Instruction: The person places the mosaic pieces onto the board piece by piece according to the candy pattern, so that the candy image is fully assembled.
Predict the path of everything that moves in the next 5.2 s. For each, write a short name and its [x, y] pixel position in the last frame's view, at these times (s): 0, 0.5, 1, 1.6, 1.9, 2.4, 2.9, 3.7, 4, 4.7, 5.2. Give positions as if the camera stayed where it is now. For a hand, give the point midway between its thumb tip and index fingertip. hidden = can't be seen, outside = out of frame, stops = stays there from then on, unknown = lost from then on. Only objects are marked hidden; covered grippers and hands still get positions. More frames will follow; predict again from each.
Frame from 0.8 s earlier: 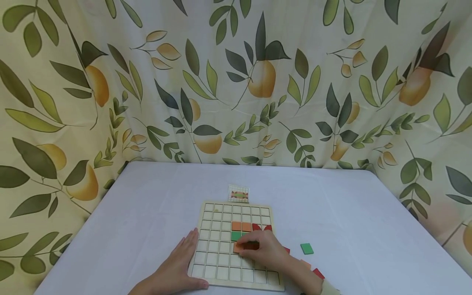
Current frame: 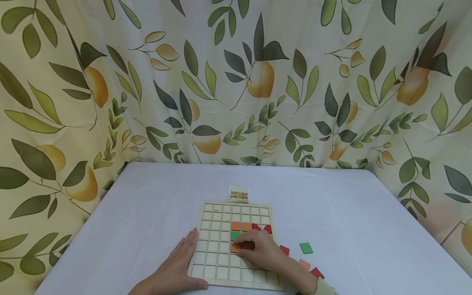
red quarter-circle tile: [285, 250] [285, 250] [285, 250] [285, 250] [285, 250] [285, 251] [287, 248] [288, 248] [287, 247] [266, 235] [251, 229]
right hand: [242, 248] [243, 247] [264, 243] [284, 245] [287, 248] [287, 252] [289, 248] [292, 248] [292, 247] [272, 233] [258, 228]

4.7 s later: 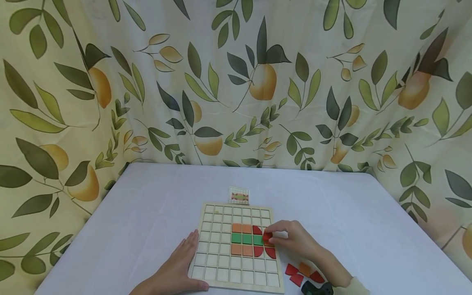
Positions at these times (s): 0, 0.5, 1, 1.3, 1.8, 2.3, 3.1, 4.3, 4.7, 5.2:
red quarter-circle tile: [267, 237] [252, 231] [242, 228] [237, 228] [229, 227] stops
right hand: [273, 236] [259, 230] [250, 227] [245, 227] [236, 226] [234, 226] [233, 227] [249, 247] [258, 251] [278, 248]

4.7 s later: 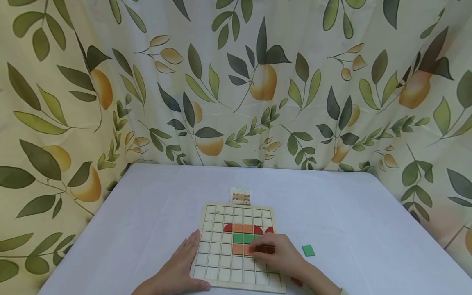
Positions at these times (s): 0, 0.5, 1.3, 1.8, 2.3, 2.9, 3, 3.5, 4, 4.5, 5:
green square tile: [308, 251] [308, 251] [308, 251] [308, 251] [308, 250] [309, 251] [309, 251] [293, 246] [280, 243] [269, 241] [258, 237]
right hand: [259, 250] [279, 248] [303, 248] [310, 248] [313, 248] [314, 251] [314, 250] [299, 245] [286, 243] [275, 241] [264, 236]

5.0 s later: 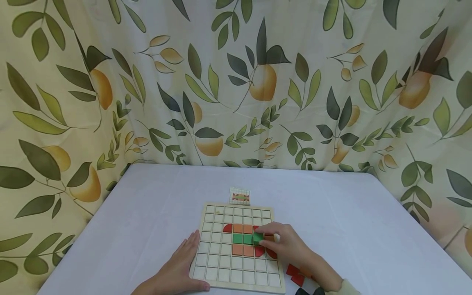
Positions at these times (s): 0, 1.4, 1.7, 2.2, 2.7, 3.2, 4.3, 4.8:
green square tile: [258, 238] [233, 232] [230, 234] [228, 237] stops
right hand: [264, 236] [239, 232] [235, 234] [234, 236] [234, 237] [233, 238] [247, 243] [267, 243]

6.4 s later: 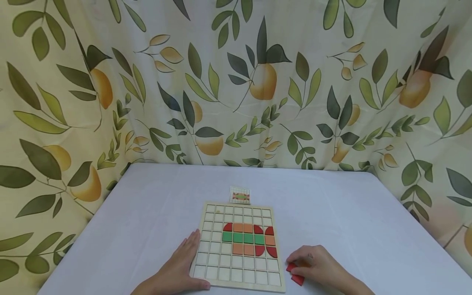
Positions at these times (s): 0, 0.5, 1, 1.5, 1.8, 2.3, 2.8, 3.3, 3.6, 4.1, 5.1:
red quarter-circle tile: [291, 267] [290, 256] [289, 245] [291, 248] [291, 249] [279, 244] [263, 244] [247, 246] [236, 247] [228, 248] [226, 247]
right hand: [295, 264] [293, 254] [293, 246] [298, 250] [298, 250] [286, 244] [270, 244] [255, 246] [245, 248] [236, 250] [234, 249]

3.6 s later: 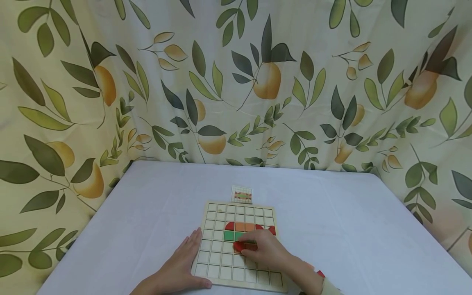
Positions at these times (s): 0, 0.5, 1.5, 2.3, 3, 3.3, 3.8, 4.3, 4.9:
red quarter-circle tile: [238, 247] [230, 247] stops
right hand: [246, 248] [238, 249] [236, 248] [235, 248] [250, 251] [264, 254] [284, 257] [298, 264] [302, 280]

